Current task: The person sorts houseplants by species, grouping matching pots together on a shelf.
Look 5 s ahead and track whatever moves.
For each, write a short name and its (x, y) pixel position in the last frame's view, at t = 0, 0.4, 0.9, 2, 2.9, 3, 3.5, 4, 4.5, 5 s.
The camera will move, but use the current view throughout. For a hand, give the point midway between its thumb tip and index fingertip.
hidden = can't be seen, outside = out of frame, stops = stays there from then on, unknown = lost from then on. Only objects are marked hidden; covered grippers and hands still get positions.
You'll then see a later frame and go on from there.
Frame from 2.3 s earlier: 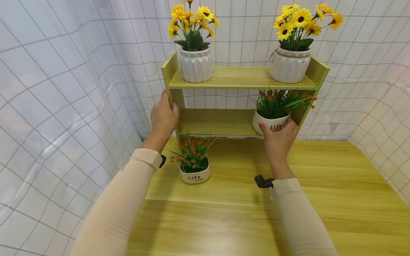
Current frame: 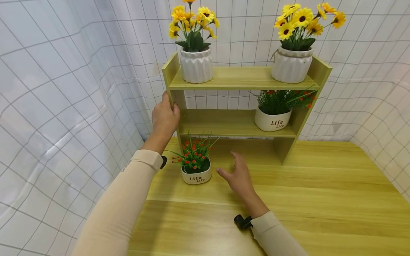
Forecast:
white "Life" pot with small orange flowers: (195, 166) (195, 166) (195, 166) (201, 166) (215, 156) (217, 153) (218, 139) (217, 124) (210, 122) (207, 117)
right hand: (218, 159) (208, 163) (200, 165) (202, 165) (217, 156) (218, 154) (220, 141) (219, 125) (212, 122) (208, 117)

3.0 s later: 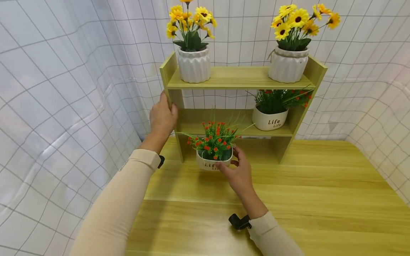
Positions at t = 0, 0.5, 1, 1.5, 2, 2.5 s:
white "Life" pot with small orange flowers: (215, 152) (215, 138) (215, 124) (208, 121) (205, 117) (204, 114)
right hand: (216, 153) (218, 140) (217, 125) (209, 121) (206, 116) (205, 112)

